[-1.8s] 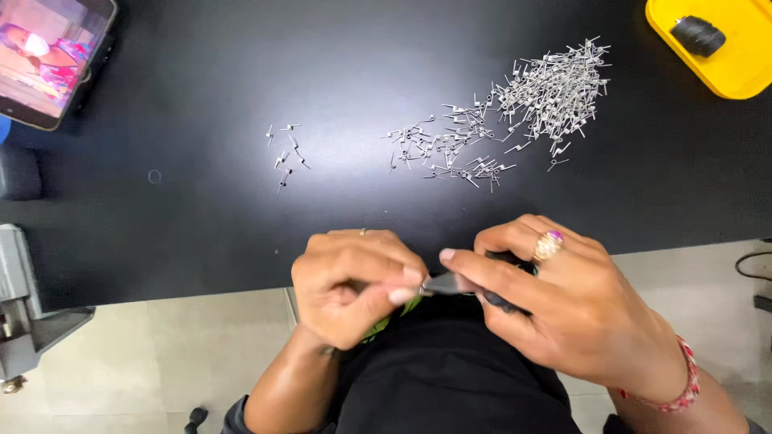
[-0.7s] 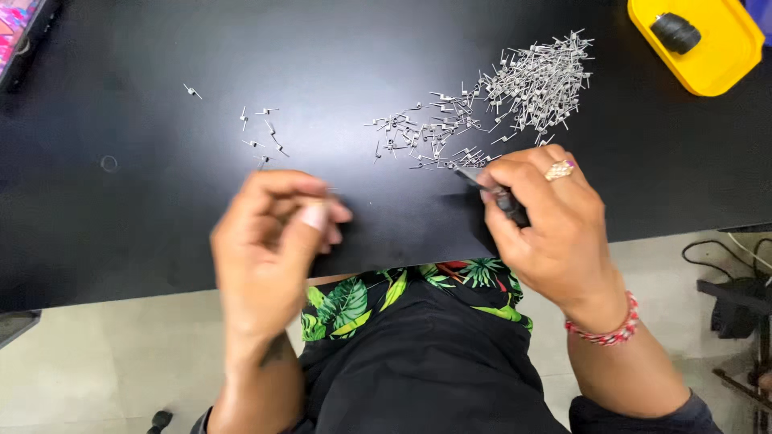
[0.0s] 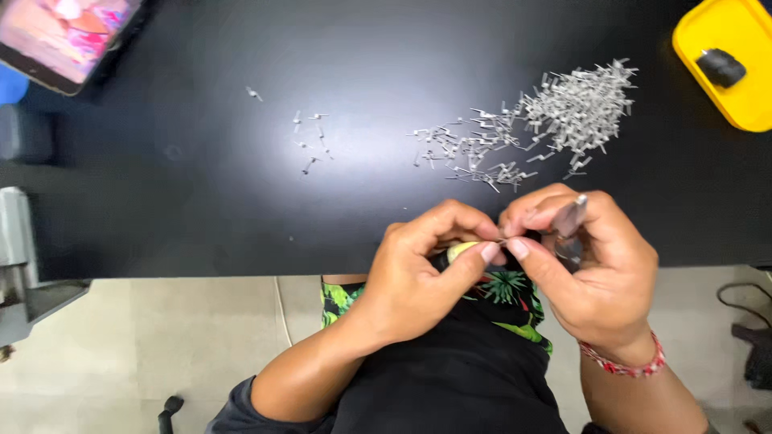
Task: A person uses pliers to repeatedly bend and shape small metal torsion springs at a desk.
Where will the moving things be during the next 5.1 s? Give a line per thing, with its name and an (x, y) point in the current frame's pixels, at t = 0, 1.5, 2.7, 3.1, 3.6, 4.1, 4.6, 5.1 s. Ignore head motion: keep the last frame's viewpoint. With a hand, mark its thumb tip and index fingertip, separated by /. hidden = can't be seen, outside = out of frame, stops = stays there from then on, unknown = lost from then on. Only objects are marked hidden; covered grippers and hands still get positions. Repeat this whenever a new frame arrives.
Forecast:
black-handled pliers: (568, 234) (503, 249) (511, 243) (497, 274) (581, 200) (550, 197) (569, 202) (558, 238)
yellow and black handled tool: (460, 252) (409, 237) (406, 243) (395, 255) (272, 209) (309, 210) (447, 245) (435, 269)
small metal torsion spring: (503, 242) (450, 227) (447, 236) (443, 266) (308, 189) (292, 118) stops
left hand: (492, 247)/(493, 241) (444, 215)/(446, 227) (444, 241)/(442, 234) (445, 263)/(444, 259) (314, 184)/(296, 178) (344, 199)/(344, 192) (465, 244)/(473, 231) (469, 261)/(472, 262)
right hand: (516, 239)/(539, 234) (506, 246)/(480, 226) (515, 244)/(494, 220) (505, 264)/(477, 247) (576, 209)/(576, 192) (561, 194)/(539, 188) (546, 195)/(551, 193) (497, 252)/(524, 237)

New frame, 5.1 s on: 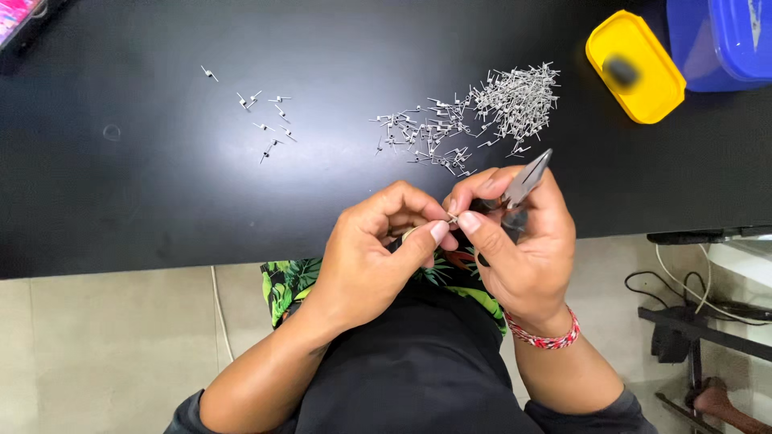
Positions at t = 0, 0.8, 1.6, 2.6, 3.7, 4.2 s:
black-handled pliers: (516, 197) (463, 218) (465, 228) (468, 242) (482, 208) (477, 184)
yellow and black handled tool: (408, 236) (387, 232) (385, 219) (389, 248) (315, 214) (241, 192)
small metal torsion spring: (452, 219) (420, 199) (416, 205) (420, 225) (367, 207) hidden
left hand: (440, 226)/(441, 228) (409, 206)/(412, 202) (420, 216)/(406, 204) (410, 229)/(411, 226) (360, 203)/(357, 201) (277, 164)/(275, 151)
right hand: (465, 213)/(488, 198) (464, 220)/(445, 198) (471, 235)/(450, 217) (463, 247)/(446, 219) (488, 220)/(477, 204) (489, 179)/(469, 176)

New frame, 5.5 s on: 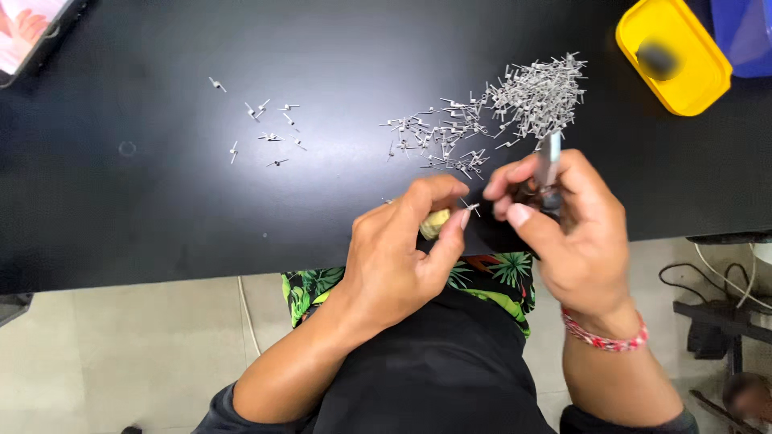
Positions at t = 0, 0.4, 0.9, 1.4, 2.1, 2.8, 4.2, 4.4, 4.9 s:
black-handled pliers: (549, 181) (498, 221) (487, 220) (480, 228) (479, 246) (538, 172) (529, 203) (494, 220) (479, 221)
yellow and black handled tool: (434, 223) (402, 234) (406, 240) (396, 218) (400, 263) (246, 209) (419, 224) (397, 236) (401, 241)
small metal torsion spring: (469, 207) (431, 191) (436, 195) (428, 202) (428, 228) hidden (271, 135) stops
small metal torsion spring: hidden hidden hidden hidden hidden hidden (457, 206) (423, 190) (431, 197)
left hand: (457, 217)/(457, 191) (421, 199)/(424, 192) (426, 202)/(429, 201) (431, 213)/(418, 197) (423, 240)/(414, 240) (281, 171)/(261, 120) (442, 213)/(449, 203) (414, 199)/(418, 198) (420, 204)/(423, 203)
right hand: (513, 205)/(517, 185) (495, 224)/(478, 193) (488, 222)/(465, 193) (491, 232)/(468, 203) (486, 249)/(457, 221) (535, 167)/(529, 162) (494, 210)/(502, 187) (481, 226)/(471, 200) (475, 223)/(458, 198)

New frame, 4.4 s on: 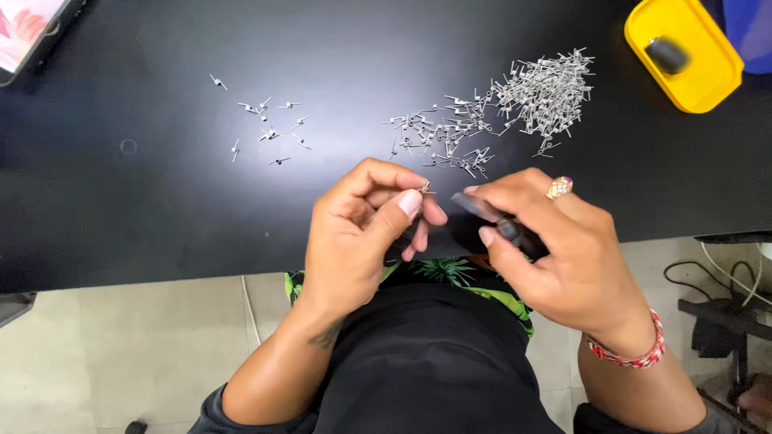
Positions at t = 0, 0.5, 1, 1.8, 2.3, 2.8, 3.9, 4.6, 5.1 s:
black-handled pliers: (497, 218) (482, 219) (477, 231) (477, 232) (463, 236) (526, 184) (536, 199) (501, 217) (478, 219)
yellow and black handled tool: (399, 234) (403, 240) (394, 224) (386, 245) (377, 246) (255, 216) (434, 234) (396, 238) (394, 241)
small metal torsion spring: (426, 188) (432, 196) (425, 207) (411, 211) (414, 223) hidden (269, 115) stops
small metal torsion spring: hidden hidden hidden hidden hidden hidden (476, 220) (425, 190) (422, 193)
left hand: (416, 197)/(421, 195) (422, 202)/(425, 201) (425, 225)/(417, 203) (400, 218)/(404, 214) (404, 221)/(406, 220) (296, 184)/(299, 177) (462, 229)/(467, 198) (414, 200)/(418, 196) (411, 199)/(415, 196)
right hand: (484, 224)/(474, 198) (478, 222)/(461, 196) (486, 233)/(458, 210) (483, 234)/(456, 210) (484, 237)/(452, 215) (526, 194)/(523, 179) (481, 228)/(510, 205) (490, 222)/(479, 197) (479, 218)/(457, 192)

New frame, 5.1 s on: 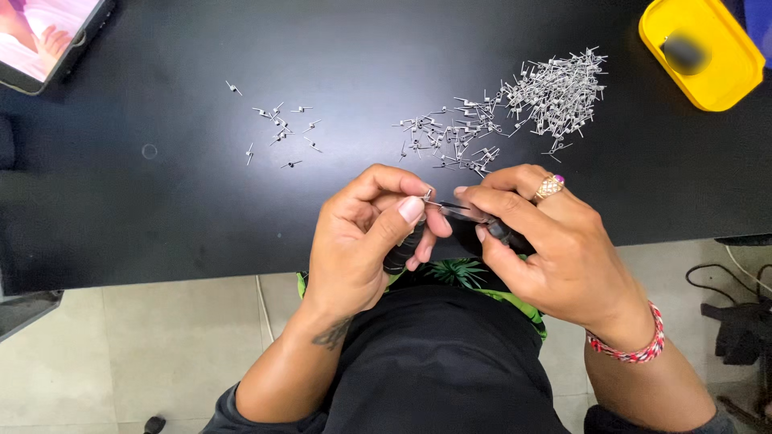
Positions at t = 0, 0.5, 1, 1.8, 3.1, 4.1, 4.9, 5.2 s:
black-handled pliers: (485, 222) (480, 226) (480, 235) (483, 236) (497, 175) (560, 196) (536, 204) (497, 226)
yellow and black handled tool: (401, 245) (392, 234) (393, 240) (383, 248) (240, 214) (436, 234) (419, 230) (404, 244)
small metal torsion spring: (428, 197) (431, 203) (429, 211) (424, 226) (291, 163) stops
small metal torsion spring: hidden hidden hidden hidden hidden (502, 196) (460, 210) (433, 202)
left hand: (417, 203)/(421, 200) (421, 204)/(419, 202) (423, 223)/(420, 219) (416, 233)/(415, 228) (272, 179)/(267, 168) (463, 230)/(467, 218) (447, 219)/(455, 208) (424, 208)/(430, 204)
right hand: (486, 222)/(463, 195) (486, 228)/(461, 205) (491, 235)/(459, 211) (491, 237)/(465, 212) (521, 172)/(494, 171) (515, 195)/(541, 199) (508, 220)/(510, 197) (495, 231)/(479, 206)

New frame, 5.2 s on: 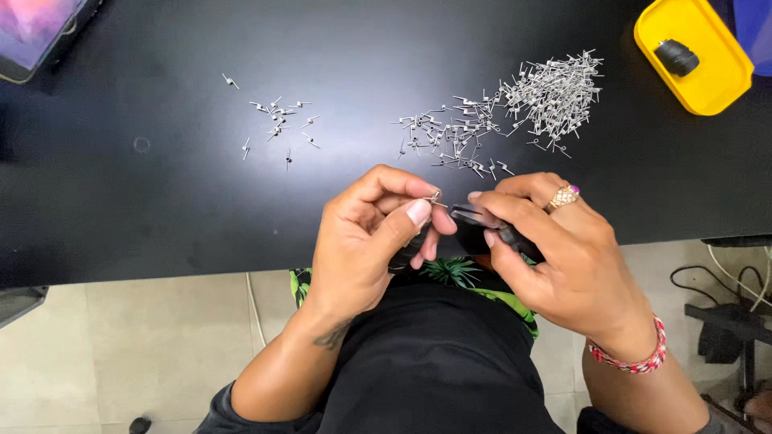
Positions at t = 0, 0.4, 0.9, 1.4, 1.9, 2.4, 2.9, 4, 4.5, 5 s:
black-handled pliers: (497, 224) (492, 224) (483, 243) (487, 250) (493, 239) (474, 248) (517, 177) (526, 218) (490, 223) (481, 236)
yellow and black handled tool: (405, 241) (411, 240) (395, 239) (402, 251) (394, 234) (374, 243) (245, 188) (410, 230) (410, 240) (397, 240)
small metal torsion spring: (435, 199) (446, 203) (446, 220) (453, 232) (430, 220) (433, 235) (261, 124) (219, 120) stops
small metal torsion spring: hidden hidden hidden hidden hidden hidden hidden (454, 210) (439, 202) (436, 216)
left hand: (426, 205)/(432, 201) (433, 210)/(438, 205) (428, 209)/(429, 222) (434, 246)/(424, 245) (420, 230)/(417, 215) (417, 240)/(416, 238) (277, 142)/(258, 150) (445, 216)/(450, 208) (432, 210)/(431, 210) (426, 206)/(427, 216)
right hand: (495, 229)/(480, 204) (491, 228)/(475, 203) (494, 247)/(467, 224) (494, 252)/(470, 231) (499, 239)/(475, 214) (483, 242)/(456, 223) (526, 175)/(512, 170) (500, 228)/(499, 207) (493, 224)/(473, 200) (488, 237)/(465, 216)

